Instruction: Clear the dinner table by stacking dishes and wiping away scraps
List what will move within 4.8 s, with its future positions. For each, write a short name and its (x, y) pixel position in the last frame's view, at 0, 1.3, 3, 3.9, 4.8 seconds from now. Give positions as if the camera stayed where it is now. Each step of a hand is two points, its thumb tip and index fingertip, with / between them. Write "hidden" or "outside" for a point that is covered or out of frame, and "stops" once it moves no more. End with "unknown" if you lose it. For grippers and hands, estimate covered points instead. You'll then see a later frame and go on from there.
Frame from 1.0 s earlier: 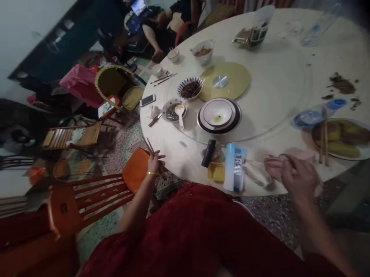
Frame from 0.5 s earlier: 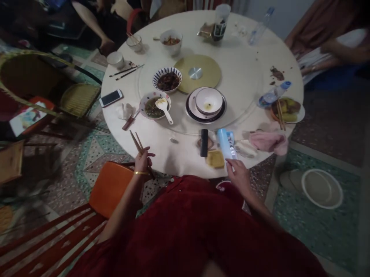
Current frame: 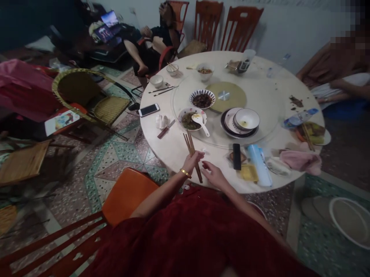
bunch of wooden chopsticks: (193, 157) (196, 144) (156, 98) (158, 85) (187, 130)
pair of dark chopsticks: (163, 90) (163, 90) (167, 99) (167, 86) hidden
left hand: (198, 150)/(200, 154) (167, 128)/(167, 129) (148, 96)/(148, 99) (154, 78)/(159, 81) (157, 81)/(165, 85)
right hand: (203, 169)/(202, 165) (185, 143)/(187, 146) (148, 89)/(149, 96) (150, 69)/(152, 76) (177, 120)/(177, 122)

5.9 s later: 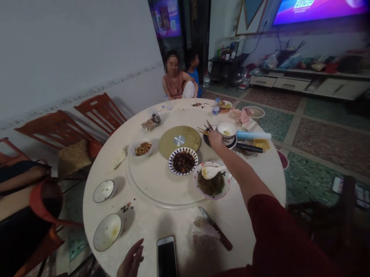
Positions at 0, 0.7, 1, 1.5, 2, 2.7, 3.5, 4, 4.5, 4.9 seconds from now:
bunch of wooden chopsticks: (212, 134) (211, 134) (210, 133) (212, 132) (214, 134) (217, 140) stops
pair of dark chopsticks: hidden hidden hidden hidden hidden (245, 175) (244, 174) (237, 181) (257, 185) (225, 211)
blue-striped bowl of dark food: (183, 162) (183, 162) (183, 162) (183, 162) (183, 162) (183, 162) (183, 162) (184, 161) (165, 161) (159, 159)
left hand: (141, 248)/(142, 241) (146, 249)/(145, 242) (143, 250)/(144, 243) (145, 250)/(145, 244) (147, 247)/(146, 241) (157, 238)/(155, 233) (178, 183)/(176, 181) (181, 171)/(180, 168) (164, 172)/(161, 168) (180, 174)/(180, 175)
right hand: (211, 135)/(212, 132) (214, 138)/(214, 132) (212, 136)/(211, 131) (215, 137)/(215, 136) (215, 138)/(214, 137) (244, 188)/(246, 179) (248, 169)/(245, 169) (239, 184)/(238, 182) (261, 196)/(261, 199) (224, 211)/(222, 216)

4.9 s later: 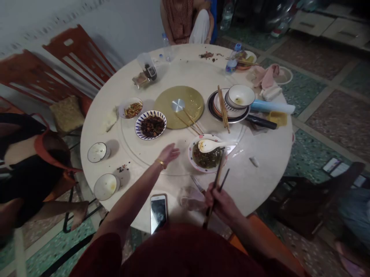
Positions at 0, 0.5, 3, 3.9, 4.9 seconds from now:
pair of dark chopsticks: (216, 189) (190, 121) hidden hidden hidden
left hand: (173, 144)/(174, 144) (183, 156)/(182, 154) (227, 113)/(229, 118) (221, 114)/(221, 123) (226, 115)/(229, 119)
right hand: (214, 190)/(211, 191) (192, 127)/(193, 126) (230, 123)/(227, 120) (231, 124)/(231, 122) (245, 129)/(240, 128)

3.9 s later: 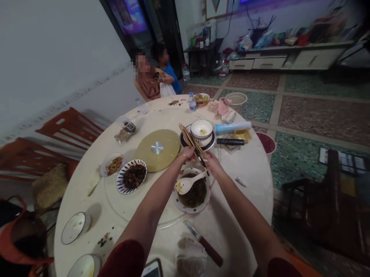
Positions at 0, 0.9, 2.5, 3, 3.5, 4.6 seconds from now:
right hand: (204, 154)/(204, 151) (217, 155)/(214, 154) (213, 147)/(209, 145) (209, 148)/(207, 144) (204, 149)/(202, 146) (215, 186)/(213, 178)

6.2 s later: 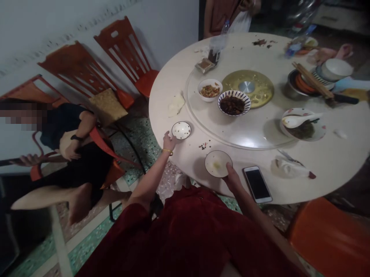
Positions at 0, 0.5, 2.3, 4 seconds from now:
white bowl with yellow residue: (219, 164) hidden (177, 169) (177, 181)
dark-rimmed white bowl with scraps: (181, 131) (201, 146) (181, 175) (181, 186)
pale yellow wiping tissue: (176, 105) (176, 105) (184, 102) (182, 116)
left hand: (176, 136)/(172, 132) (194, 140)/(196, 138) (184, 97)/(192, 99) (177, 114)/(185, 109)

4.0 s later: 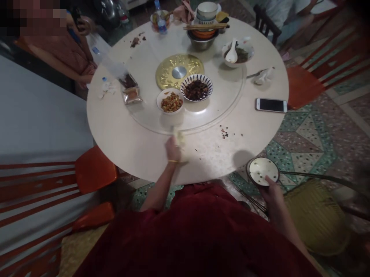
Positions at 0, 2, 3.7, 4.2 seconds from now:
white bowl with yellow residue: (261, 174) hidden (260, 160) hidden
dark-rimmed white bowl with scraps: (264, 172) hidden (261, 159) hidden
pale yellow wiping tissue: (180, 144) (208, 133) (218, 154) (231, 130)
left hand: (176, 148)/(174, 137) (206, 137)/(207, 129) (213, 156)/(209, 147) (225, 131)/(228, 121)

